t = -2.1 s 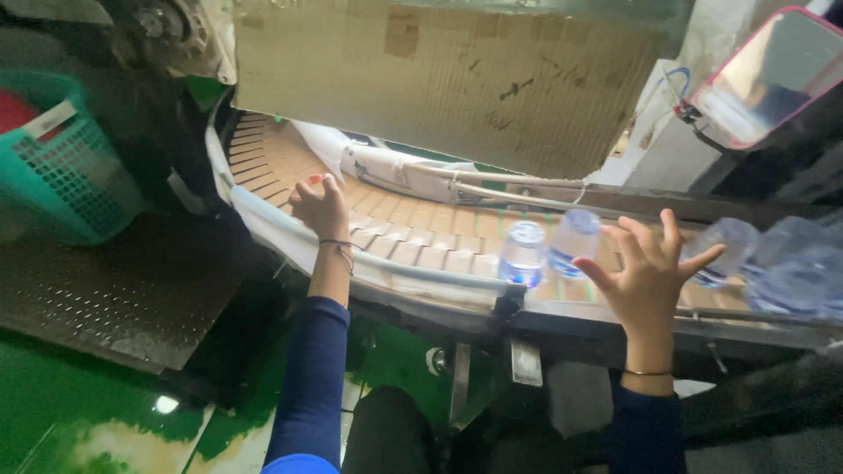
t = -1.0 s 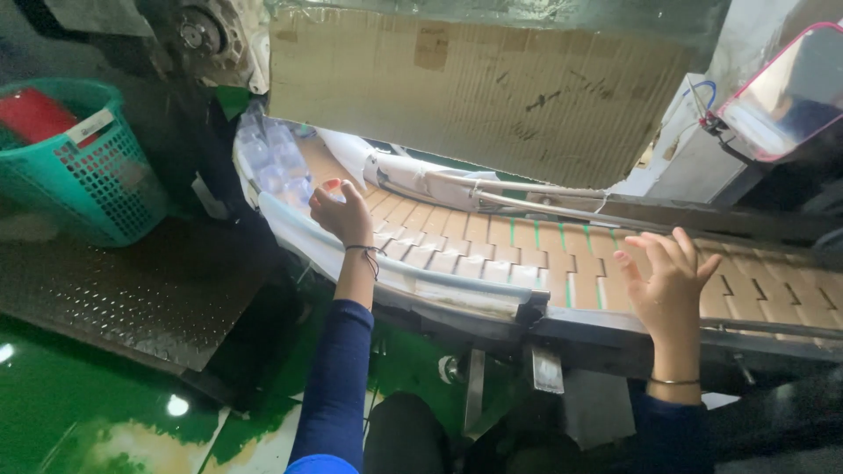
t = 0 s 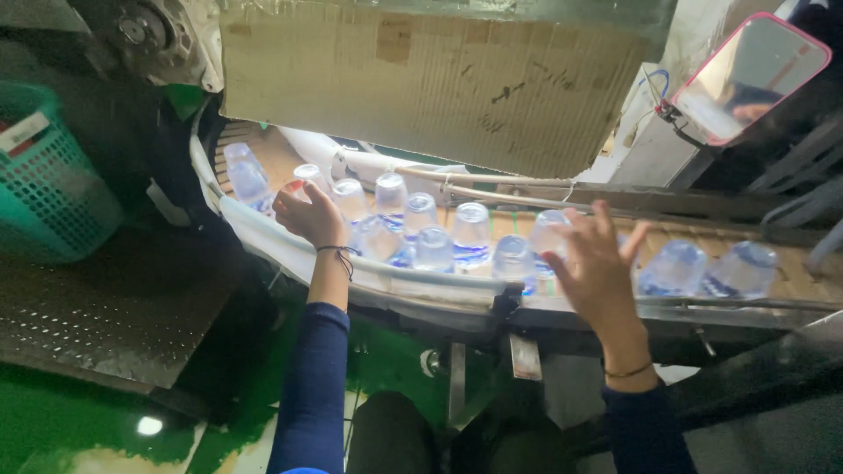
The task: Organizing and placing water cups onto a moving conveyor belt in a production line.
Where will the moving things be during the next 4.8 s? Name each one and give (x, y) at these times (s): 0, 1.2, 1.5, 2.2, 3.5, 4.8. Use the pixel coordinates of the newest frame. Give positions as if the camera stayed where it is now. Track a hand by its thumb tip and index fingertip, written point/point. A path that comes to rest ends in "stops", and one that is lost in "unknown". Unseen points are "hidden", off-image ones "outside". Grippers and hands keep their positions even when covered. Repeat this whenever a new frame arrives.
right hand: (540, 253)/(550, 229) (629, 225)/(639, 216) (620, 232)/(630, 222) (587, 248)/(593, 239) (593, 241)/(616, 216) (621, 233)/(637, 233)

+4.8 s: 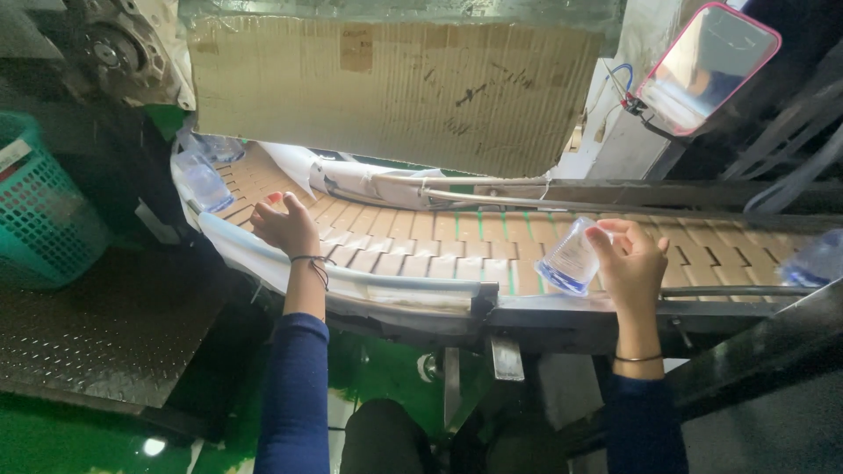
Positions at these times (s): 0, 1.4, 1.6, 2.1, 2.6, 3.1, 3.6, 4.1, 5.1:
right hand: (584, 230)/(602, 229) (615, 223)/(614, 229) (611, 219)/(611, 230) (607, 222)/(608, 234) (536, 262)/(558, 226) (567, 240)/(585, 220) (562, 237)/(578, 223) (571, 233)/(580, 224) (540, 288)/(539, 242)

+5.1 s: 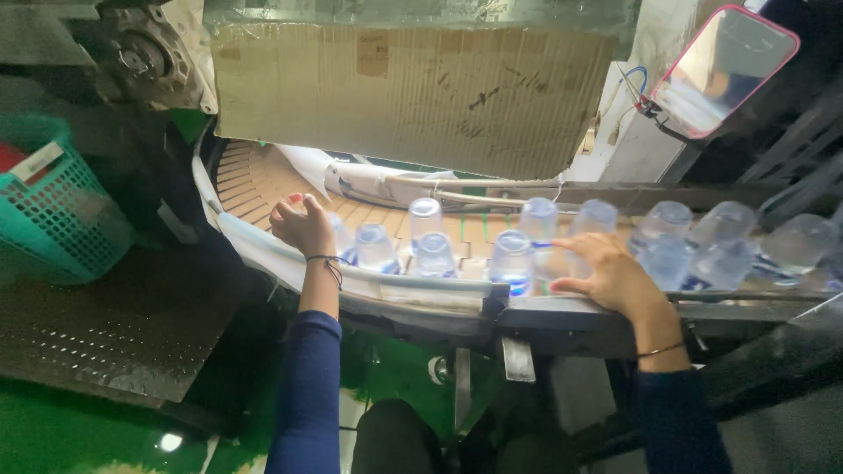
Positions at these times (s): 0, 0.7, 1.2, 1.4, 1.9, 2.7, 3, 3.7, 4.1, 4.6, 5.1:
clear sealed water cup: (558, 265) (589, 288) (564, 252) (584, 229) (722, 220) hidden hidden hidden hidden hidden hidden
clear sealed water cup: hidden hidden hidden hidden hidden (381, 206) (381, 206) (680, 255) (624, 225) (533, 248) (720, 261)
left hand: (305, 198)/(299, 201) (305, 196)/(297, 199) (305, 198)/(298, 201) (304, 198)/(298, 201) (305, 197)/(297, 200) (319, 198)/(307, 198) (392, 203)/(381, 198) (676, 278)/(646, 241) (607, 241)/(578, 203) (505, 237)/(477, 208) (431, 222)/(409, 216)
right hand: (551, 289)/(551, 244) (587, 309)/(641, 223) (551, 262)/(595, 214) (576, 237)/(600, 213) (578, 238)/(594, 218) (732, 261)/(741, 240) (741, 235)/(756, 217) (765, 249)/(760, 234) outside outside outside

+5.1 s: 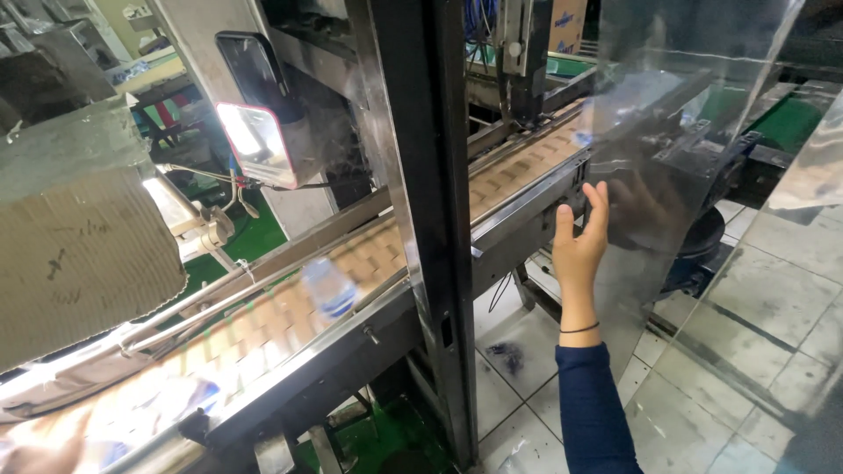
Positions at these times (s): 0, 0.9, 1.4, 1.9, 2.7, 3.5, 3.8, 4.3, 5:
clear sealed water cup: hidden (187, 372) (288, 363) (181, 407) (229, 330) hidden hidden hidden hidden
clear sealed water cup: hidden hidden hidden hidden hidden (278, 312) (197, 328) (90, 435) (68, 436)
left hand: (108, 400)/(92, 404) (202, 372)/(178, 355) (185, 369)/(232, 363) (109, 414)/(102, 396) (52, 454)/outside (269, 323)/(237, 307) (195, 326)/(192, 307) (18, 412)/(67, 422) (61, 408)/(52, 408)
right hand: (565, 207)/(583, 185) (534, 216)/(546, 195) (488, 240)/(498, 219) (492, 240)/(485, 211) (590, 204)/(591, 188) (606, 211)/(610, 192) (612, 218)/(617, 196) (599, 225)/(609, 203) (299, 338)/(304, 287)

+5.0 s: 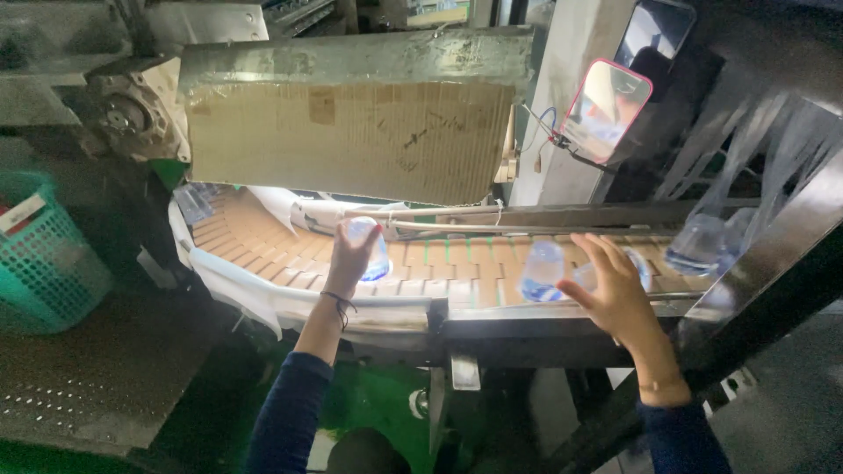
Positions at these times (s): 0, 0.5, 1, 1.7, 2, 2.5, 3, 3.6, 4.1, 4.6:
clear sealed water cup: (614, 274) (585, 279) (639, 247) hidden hidden hidden hidden hidden hidden hidden
clear sealed water cup: hidden hidden hidden (300, 269) (300, 269) (287, 279) (338, 277) (382, 260) (519, 291) (623, 261)
clear sealed water cup: hidden hidden hidden hidden hidden hidden (532, 285) (508, 272) (582, 257) (657, 240)
left hand: (379, 229)/(362, 226) (307, 259)/(301, 251) (300, 252)/(269, 247) (348, 317)/(347, 288) (238, 301)/(226, 290) (349, 258)/(345, 246) (349, 231)/(376, 250) (370, 240)/(374, 230) (369, 297)/(373, 281) (385, 305)/(385, 296)
right hand: (559, 283)/(578, 244) (588, 226)/(563, 235) (521, 268)/(530, 247) (560, 248)/(563, 243) (476, 270)/(478, 259) (517, 234)/(516, 229) (516, 241)/(533, 246) (512, 236)/(519, 245) (559, 249)/(582, 214) (650, 243)/(613, 235)

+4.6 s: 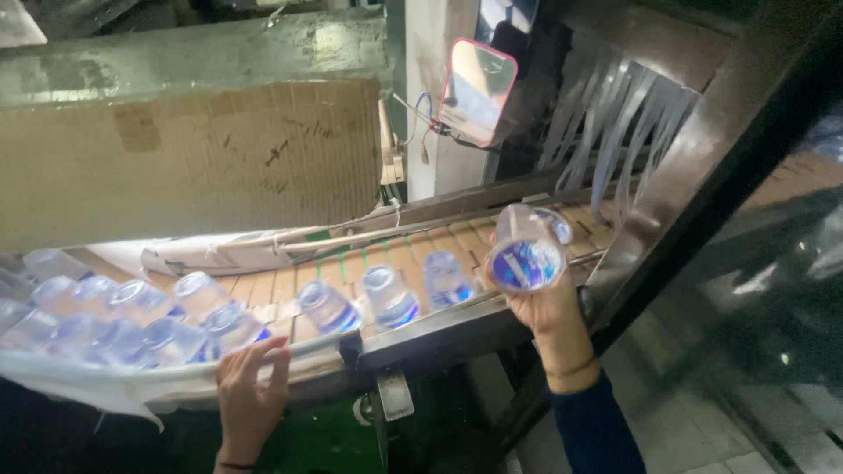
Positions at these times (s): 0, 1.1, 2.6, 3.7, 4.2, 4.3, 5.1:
clear sealed water cup: (524, 253) (330, 423) (423, 324) outside (255, 471) (250, 462) (202, 384)
clear sealed water cup: hidden hidden hidden (350, 314) (508, 247) (459, 282) (389, 284)
left hand: (289, 355)/(287, 344) outside/(325, 423) (171, 320)/(158, 317) outside/(260, 470) unknown
right hand: (545, 231)/(511, 227) outside/(372, 439) (424, 304)/(396, 294) (361, 329)/(368, 288) (530, 212)/(535, 217) (498, 242)/(490, 250) (394, 280)/(407, 259)

